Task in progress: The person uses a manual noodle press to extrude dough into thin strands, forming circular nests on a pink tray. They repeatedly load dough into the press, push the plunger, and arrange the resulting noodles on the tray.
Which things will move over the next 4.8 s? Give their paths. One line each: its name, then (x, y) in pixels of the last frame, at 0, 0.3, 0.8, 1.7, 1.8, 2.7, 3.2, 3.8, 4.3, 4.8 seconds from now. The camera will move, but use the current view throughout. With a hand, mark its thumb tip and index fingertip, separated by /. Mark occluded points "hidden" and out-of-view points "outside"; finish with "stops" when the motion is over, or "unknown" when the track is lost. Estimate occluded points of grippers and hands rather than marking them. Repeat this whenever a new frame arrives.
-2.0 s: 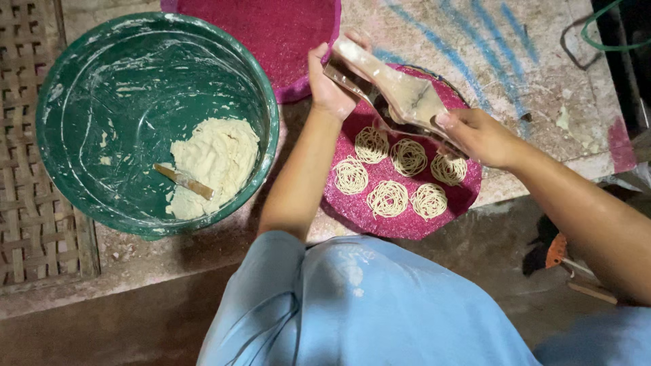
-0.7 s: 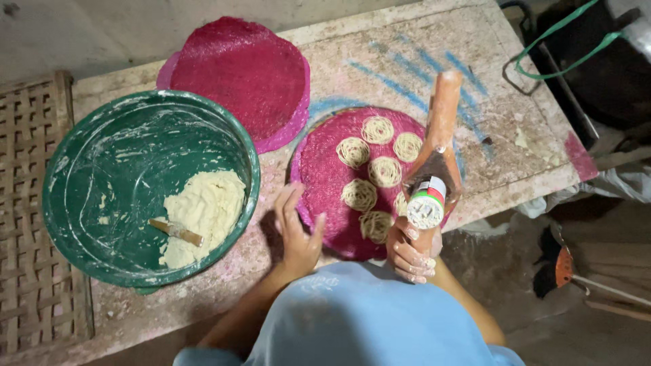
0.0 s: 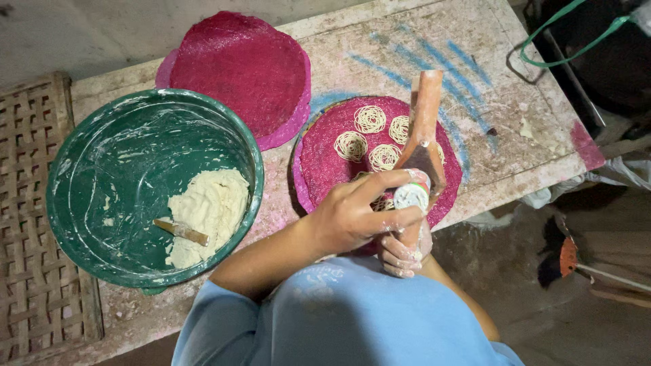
wooden noodle press: (420, 168) (414, 162) (407, 144) (349, 150) (348, 140) (354, 124) (367, 182) (367, 184) (367, 177) (373, 165)
left hand: (398, 220)/(415, 213) (392, 211)/(400, 201) (371, 178)/(341, 160) (253, 116)/(277, 125) (252, 109)/(276, 118) (308, 134)/(328, 138) (267, 144)/(301, 139) (274, 155)/(298, 166) (284, 144)/(296, 156) (317, 168)/(324, 172)
right hand: (428, 194)/(379, 197) (427, 189)/(376, 187) (443, 170)/(384, 168) (374, 149)/(390, 172) (373, 140)/(390, 163) (379, 131)/(387, 148) (406, 177)/(408, 209) (391, 183)/(405, 202) (392, 178)/(404, 188) (402, 175)/(403, 179)

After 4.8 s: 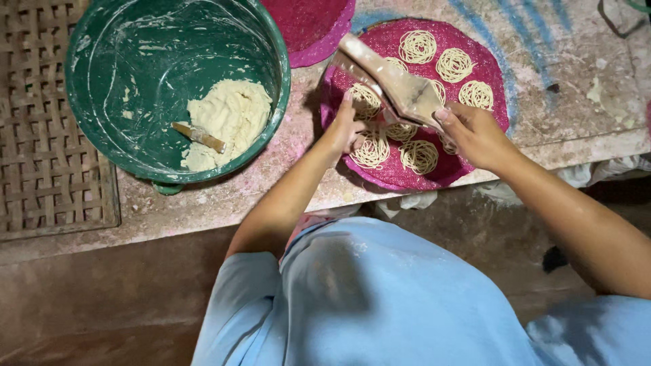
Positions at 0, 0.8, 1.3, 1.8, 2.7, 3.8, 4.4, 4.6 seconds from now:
wooden noodle press: (410, 99) (216, 162) (179, 180) (186, 166) (174, 238) (158, 109) (112, 90) (114, 87)
coiled noodle nest: (369, 148) (369, 148) (361, 154) (372, 166) hidden hidden hidden hidden
left hand: (347, 96)/(353, 105) (270, 178)/(270, 127) (229, 197)/(233, 164) (216, 186)/(229, 164) (180, 222)/(203, 214) (170, 137)/(154, 94) (159, 98)/(89, 58) (166, 104)/(136, 65)
right hand: (440, 114)/(439, 121) (382, 101)/(391, 66) (366, 157)/(365, 142) (368, 172)/(380, 147) (190, 211)/(173, 181) (188, 108)/(161, 64) (155, 105)/(140, 90) (140, 105)/(99, 89)

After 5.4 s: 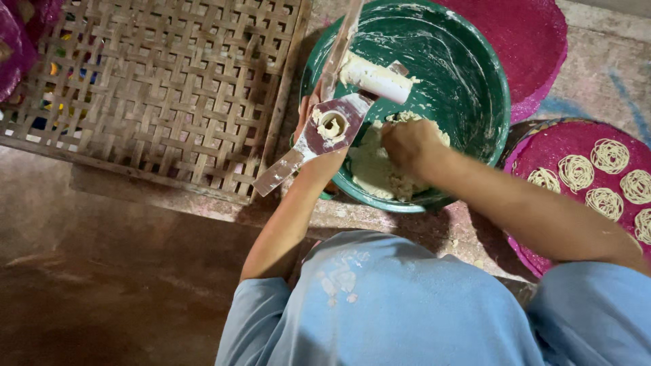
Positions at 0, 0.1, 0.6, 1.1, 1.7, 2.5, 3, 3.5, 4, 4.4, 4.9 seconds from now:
wooden noodle press: (334, 112) (333, 111) (337, 117) (395, 134) (372, 111) (353, 65) outside outside outside outside outside
small wooden spatula: hidden hidden hidden (454, 152) (446, 130) (399, 146) (369, 163) stops
left hand: (353, 118)/(344, 100) (354, 118)/(345, 101) (358, 114)/(347, 92) (390, 142)/(384, 86) (367, 119)/(362, 89) (348, 66)/(338, 37) (475, 216)/(482, 202) (545, 253)/(569, 225) (587, 161)/(650, 162) (520, 140)/(538, 155) (523, 135)/(539, 151)
right hand: (399, 151)/(397, 137) (410, 138)/(404, 123) (427, 190)/(432, 189) (492, 165)/(469, 157) (479, 151)/(483, 138) (416, 168)/(409, 143) outside/(645, 116) outside outside/(619, 305) (612, 253)/(592, 279) (619, 251)/(604, 285)

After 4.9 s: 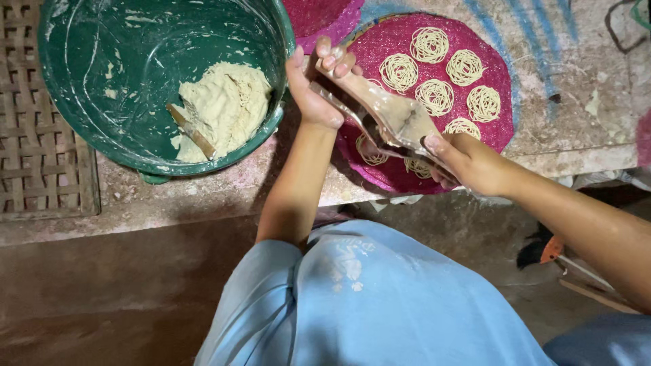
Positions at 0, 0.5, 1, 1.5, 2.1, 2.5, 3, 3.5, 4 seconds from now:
wooden noodle press: (397, 122) (426, 117) (568, 81) (589, 130) outside outside outside outside hidden
pink mesh mat with ten noodle nests: (427, 102) (427, 102) (427, 102) (427, 102) (426, 110) (430, 105) outside outside outside
round woven bamboo tray: hidden hidden hidden hidden (429, 113) (442, 104) outside (612, 28) (611, 59)
left hand: (300, 50)/(320, 61) (333, 56)/(365, 69) (339, 100)/(344, 76) (325, 126)/(311, 99) (319, 112)/(314, 112) (305, 83)/(301, 80) (334, 54)/(335, 50) (334, 63)/(335, 57) (351, 79)/(352, 68)
right hand: (432, 139)/(438, 176) (448, 126)/(442, 140) (508, 133)/(473, 144) (526, 165)/(551, 171) (472, 152)/(470, 134) (475, 156)/(478, 128) (571, 35)/(600, 35) (579, 43)/(612, 61) (589, 80)/(621, 96)

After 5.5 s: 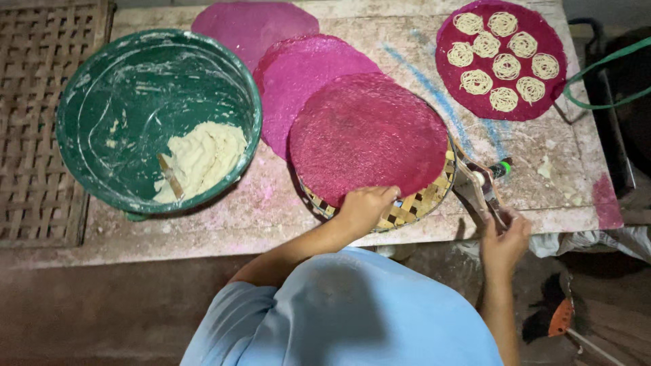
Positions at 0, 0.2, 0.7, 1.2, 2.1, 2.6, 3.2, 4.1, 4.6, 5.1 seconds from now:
wooden noodle press: (478, 185) (476, 186) (518, 162) (345, 169) (334, 164) (340, 146) (369, 126) (390, 136) (390, 133) (386, 130)
left hand: (389, 201)/(393, 193) (385, 213)/(392, 205) (405, 222)/(406, 204) (277, 114)/(305, 125) (270, 120)/(292, 133) (323, 136)/(350, 153) (354, 186)/(358, 182) (345, 172)/(343, 165) (361, 189)/(360, 182) (353, 188)/(355, 178)
right hand: (485, 214)/(504, 208) (472, 213)/(516, 191) (507, 203)/(524, 205) (412, 188)/(414, 220) (390, 175)/(410, 202) (394, 160)/(397, 170) (422, 152)/(413, 167) (435, 167)/(420, 177) (445, 167)/(425, 179) (439, 165)/(422, 177)

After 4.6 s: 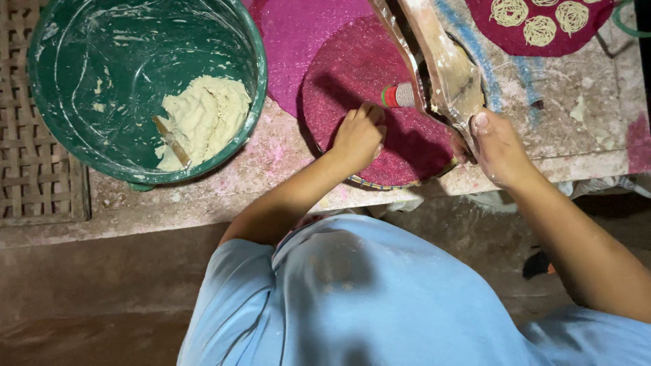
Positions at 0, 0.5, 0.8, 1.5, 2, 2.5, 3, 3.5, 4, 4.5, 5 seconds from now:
wooden noodle press: (451, 79) (446, 77) (443, 77) (368, 95) (356, 79) (357, 67) (368, 60) (385, 29) (280, 191) (162, 147) (149, 110)
left hand: (379, 145)/(377, 136) (370, 144)/(372, 133) (377, 153)/(378, 149) (283, 31)/(302, 41) (276, 35)/(287, 53) (278, 23)/(288, 43) (307, 51)/(333, 64) (325, 96)/(311, 59) (283, 195)/(306, 167) (132, 163)/(144, 155) (173, 145)/(186, 143)
right hand: (483, 117)/(455, 130) (476, 114)/(450, 129) (477, 114)/(447, 125) (406, 95)/(408, 137) (385, 74)/(394, 93) (387, 63)/(400, 81) (399, 63)/(401, 79) (417, 46)/(415, 72) (328, 198)/(329, 135) (238, 170)/(249, 152) (173, 87)/(129, 43)

